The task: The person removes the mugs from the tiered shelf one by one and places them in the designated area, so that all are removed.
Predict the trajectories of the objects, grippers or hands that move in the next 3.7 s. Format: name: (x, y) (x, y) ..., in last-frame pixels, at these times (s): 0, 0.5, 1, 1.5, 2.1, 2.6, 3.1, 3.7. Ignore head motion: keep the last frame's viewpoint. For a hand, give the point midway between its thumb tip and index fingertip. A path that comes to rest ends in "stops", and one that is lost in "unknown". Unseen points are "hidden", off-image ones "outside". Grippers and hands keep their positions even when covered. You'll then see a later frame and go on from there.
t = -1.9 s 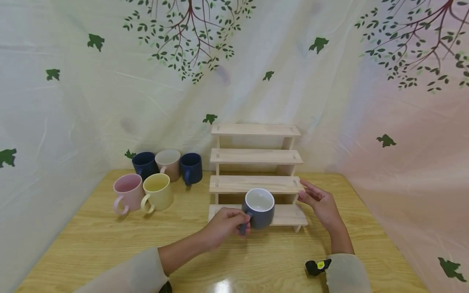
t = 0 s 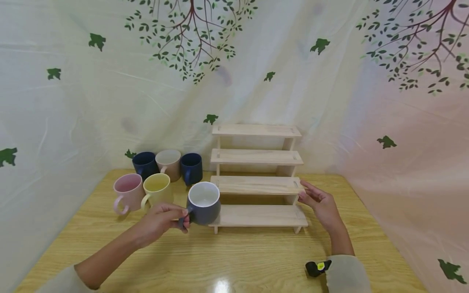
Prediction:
gray mug with white interior: (204, 203) (192, 194) (188, 193) (186, 195) stops
left hand: (191, 218) (181, 209) stops

